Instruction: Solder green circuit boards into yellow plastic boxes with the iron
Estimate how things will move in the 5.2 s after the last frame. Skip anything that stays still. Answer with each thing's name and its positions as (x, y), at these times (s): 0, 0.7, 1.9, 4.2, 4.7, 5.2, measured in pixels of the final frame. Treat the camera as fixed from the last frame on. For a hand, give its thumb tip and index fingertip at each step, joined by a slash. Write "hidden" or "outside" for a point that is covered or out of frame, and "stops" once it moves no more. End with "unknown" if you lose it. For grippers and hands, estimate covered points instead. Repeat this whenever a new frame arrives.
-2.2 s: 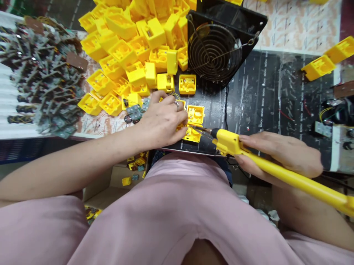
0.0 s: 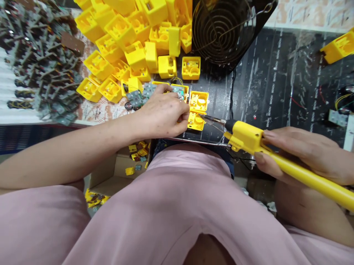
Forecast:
yellow soldering iron: (254, 153) (267, 152) (254, 155) (320, 115) (262, 113) (208, 93)
yellow plastic box: (196, 121) (196, 121) (196, 121) (191, 117) (131, 148) hidden
yellow plastic box: (199, 101) (199, 101) (199, 101) (196, 99) (134, 129) hidden
yellow box with circuit board: (180, 93) (180, 93) (180, 93) (179, 96) (117, 121) hidden
left hand: (184, 120)/(178, 123) (183, 118)/(180, 124) (187, 108)/(184, 113) (184, 127)/(193, 93) (130, 145)/(137, 139) (121, 115)/(129, 103)

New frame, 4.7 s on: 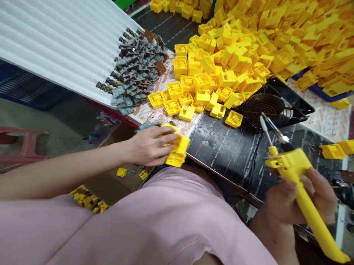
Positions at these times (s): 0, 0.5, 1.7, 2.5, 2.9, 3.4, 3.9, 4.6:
yellow soldering iron: (294, 177) (263, 149) (252, 152) (247, 156) (253, 160) stops
yellow plastic box: hidden hidden (208, 142) (207, 149) (208, 148) (209, 149) (212, 148) (206, 146)
yellow plastic box: hidden hidden (189, 120) (196, 126) stops
left hand: (167, 153)/(172, 150) (170, 126)/(181, 121) (203, 149)/(214, 132) (203, 150)/(219, 145) (203, 152)/(221, 139) (202, 152)/(219, 135) (207, 155)/(218, 139) (200, 150)/(215, 149)
right hand: (279, 174)/(312, 170) (238, 154)/(238, 146) (232, 158)/(233, 154) (222, 166)/(228, 158) (223, 168)/(233, 159) (227, 167)/(235, 161) (225, 167)/(234, 160) (220, 172)/(237, 158)

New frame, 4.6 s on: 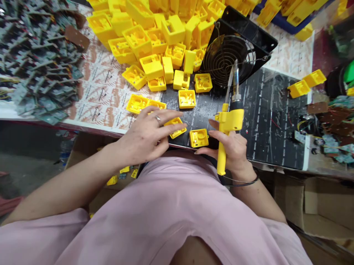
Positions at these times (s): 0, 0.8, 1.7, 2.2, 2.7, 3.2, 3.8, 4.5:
yellow soldering iron: (226, 127) (218, 117) (219, 119) (194, 82) (208, 92) (215, 92) (223, 92) (207, 99)
yellow plastic box: (175, 127) (175, 129) (179, 136) (175, 132) stops
yellow plastic box: (199, 138) (194, 129) stops
yellow plastic box: (187, 99) (187, 99) (187, 99) (187, 102) (193, 115) stops
yellow plastic box: (157, 107) (157, 107) (157, 107) (155, 111) (173, 107) stops
yellow plastic box: (137, 104) (137, 104) (137, 104) (140, 106) (143, 107) (146, 110) (153, 127) (153, 127)
yellow plastic box: (157, 84) (157, 84) (157, 84) (157, 84) (157, 84) (157, 84) (150, 91) (160, 109)
left hand: (168, 134)/(185, 127) (172, 136)/(180, 121) (176, 145)/(187, 140) (161, 125)/(153, 96) (169, 115)/(182, 100) (151, 120)/(157, 99) (161, 100)/(150, 100) (150, 106)/(152, 103)
right hand: (198, 148)/(208, 129) (194, 141)/(199, 126) (200, 142)/(203, 125) (186, 108)/(183, 100) (196, 120)/(193, 107) (199, 111)/(199, 104) (206, 113)/(199, 103) (197, 118)/(192, 112)

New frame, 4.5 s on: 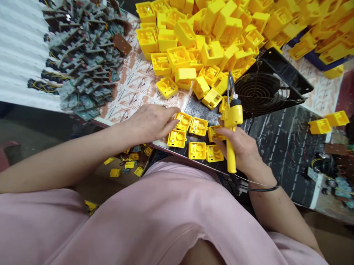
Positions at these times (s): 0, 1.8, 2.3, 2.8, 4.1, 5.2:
yellow soldering iron: (231, 124) hidden (239, 145) (255, 156) (304, 168) (287, 163)
yellow plastic box: (216, 133) (224, 135) stops
yellow plastic box: (183, 121) (192, 123) stops
yellow plastic box: (167, 88) (167, 88) (167, 88) hidden (188, 102) (195, 105)
wired circuit board assembly: hidden (23, 58) (137, 75) (168, 105) hidden (159, 103)
left hand: (175, 119)/(175, 114) (43, 64)/(28, 49) (138, 73)/(147, 65) (168, 101)/(167, 98) (189, 113)/(200, 94) (150, 63)/(156, 60)

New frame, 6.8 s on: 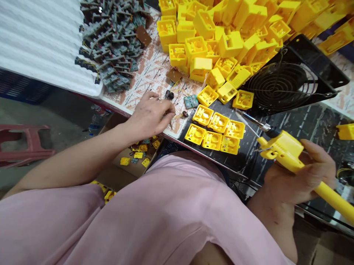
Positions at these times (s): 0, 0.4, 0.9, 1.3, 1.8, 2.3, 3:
yellow soldering iron: (296, 162) (281, 163) (258, 170) (238, 175) (233, 176) (249, 174) (254, 169)
wired circuit board assembly: (177, 91) (177, 91) (179, 97) stops
left hand: (171, 112)/(172, 114) (170, 104)/(170, 109) (185, 131)/(183, 136) (189, 129)/(183, 135) (189, 130)/(183, 133) (188, 131)/(183, 133) (188, 126)/(186, 131)
right hand: (325, 167)/(307, 146) (280, 154)/(292, 144) unknown

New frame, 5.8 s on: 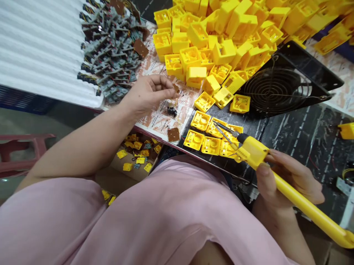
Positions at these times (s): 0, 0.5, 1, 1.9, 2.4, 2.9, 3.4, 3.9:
yellow soldering iron: hidden hidden (267, 168) (241, 156) (246, 157) (252, 157) (252, 156) (238, 157)
wired circuit board assembly: (174, 97) (173, 93) (173, 93) (178, 90) (177, 89) stops
left hand: (183, 93)/(171, 91) (184, 115)/(183, 119) (188, 115)/(187, 118) (192, 117)/(189, 121) stops

